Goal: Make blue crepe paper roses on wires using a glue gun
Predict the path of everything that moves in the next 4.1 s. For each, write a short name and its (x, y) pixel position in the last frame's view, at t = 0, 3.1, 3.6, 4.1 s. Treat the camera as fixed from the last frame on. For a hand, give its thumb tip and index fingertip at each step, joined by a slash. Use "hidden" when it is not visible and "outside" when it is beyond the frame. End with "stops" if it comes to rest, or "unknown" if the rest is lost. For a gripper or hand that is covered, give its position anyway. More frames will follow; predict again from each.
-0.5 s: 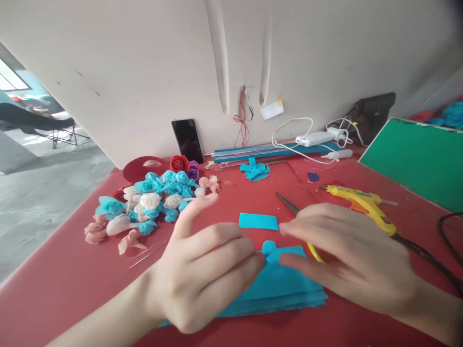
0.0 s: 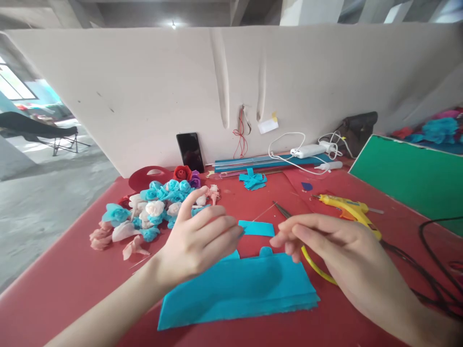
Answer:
yellow hot glue gun: (352, 210) (362, 190) (331, 198) (288, 210)
blue crepe paper rose on wire: (245, 229) (235, 229) hidden hidden
right hand: (290, 228)/(280, 242) (365, 193)/(356, 197) unknown

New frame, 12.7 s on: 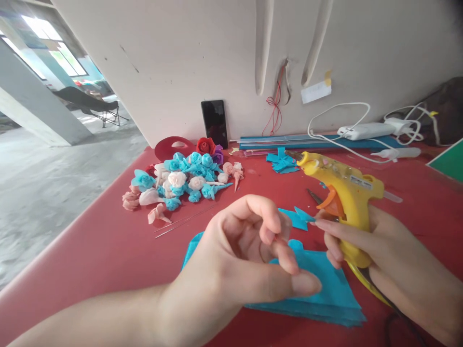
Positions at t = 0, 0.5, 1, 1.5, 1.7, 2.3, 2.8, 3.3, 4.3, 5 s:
yellow hot glue gun: (347, 188) (348, 185) (351, 182) (342, 184) (335, 184) (343, 190) (338, 187) (335, 191) (337, 203) (338, 200)
blue crepe paper rose on wire: (304, 216) (302, 216) (304, 215) (307, 222) (312, 237) (339, 267) (326, 250) (302, 229) (298, 242) (300, 239)
left hand: (311, 290)/(278, 244) (308, 237)/(282, 253) (281, 207)/(240, 251) (286, 210)/(242, 255) (284, 208)/(243, 253) (281, 211)/(250, 256) (297, 224)/(248, 239) (284, 213)/(249, 240) (292, 252)/(305, 234) (289, 240)/(294, 238)
right hand: (313, 219)/(321, 212) (315, 216)/(323, 215) (316, 212)/(322, 214) (316, 218)/(318, 223) (317, 229)/(316, 233) (332, 243)/(323, 245) (328, 239)/(320, 238) (309, 225)/(314, 229) (304, 235)/(308, 231) (308, 234)/(316, 232)

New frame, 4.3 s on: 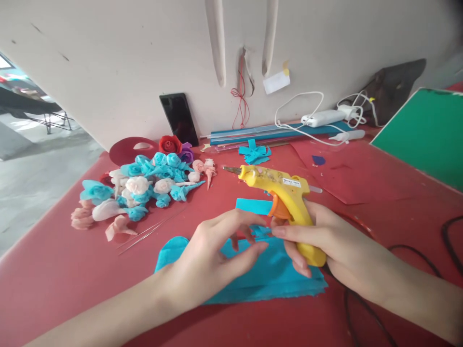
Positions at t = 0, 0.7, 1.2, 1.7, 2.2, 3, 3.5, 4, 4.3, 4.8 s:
yellow hot glue gun: (284, 191) (285, 187) (294, 179) (322, 169) (322, 180) stops
blue crepe paper rose on wire: (263, 232) (263, 229) (255, 225) (254, 224) (266, 244) (298, 240) (302, 257) (290, 256) (288, 258) (287, 259)
left hand: (258, 243)/(268, 224) (253, 233)/(256, 230) (251, 227)/(254, 229) (249, 225)/(254, 232) (258, 252)/(269, 253) (257, 242)/(238, 249) (258, 252)/(244, 255) (256, 251)/(250, 248) (256, 259)/(250, 248) (256, 262)/(253, 250)
right hand: (267, 225)/(273, 220) (269, 223)/(279, 219) (277, 202)/(278, 199) (313, 171)/(312, 177) (274, 264)/(256, 233) (268, 255)/(303, 276) (272, 278)/(305, 286) (262, 279)/(294, 282) (260, 269)/(283, 274) (267, 275)/(285, 286)

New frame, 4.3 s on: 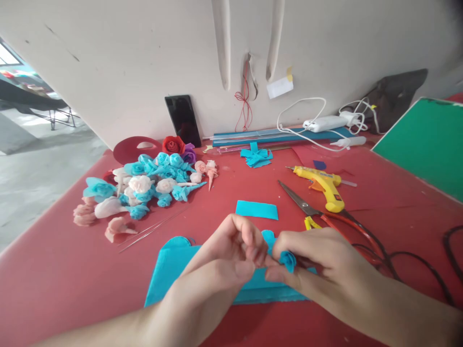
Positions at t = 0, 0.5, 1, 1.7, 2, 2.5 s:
blue crepe paper rose on wire: (288, 261) (286, 262) (294, 255) (293, 243) (286, 237) (288, 236)
left hand: (257, 260)/(251, 250) (257, 264)/(254, 252) (283, 305)/(248, 262) (272, 286)/(242, 255) (270, 278)/(243, 250) (272, 274)/(245, 250)
right hand: (260, 271)/(282, 277) (266, 278)/(284, 289) (273, 272)/(277, 300) (264, 280)/(283, 283) (266, 277)/(289, 281) (263, 270)/(285, 276)

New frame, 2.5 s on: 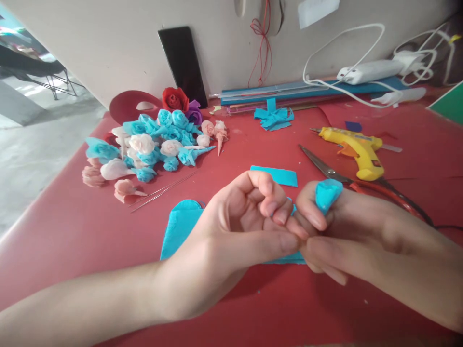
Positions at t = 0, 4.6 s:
blue crepe paper rose on wire: (328, 195) (353, 181)
left hand: (305, 237)/(270, 208) (318, 264)/(268, 216)
right hand: (290, 232)/(319, 241) (307, 207)/(325, 232)

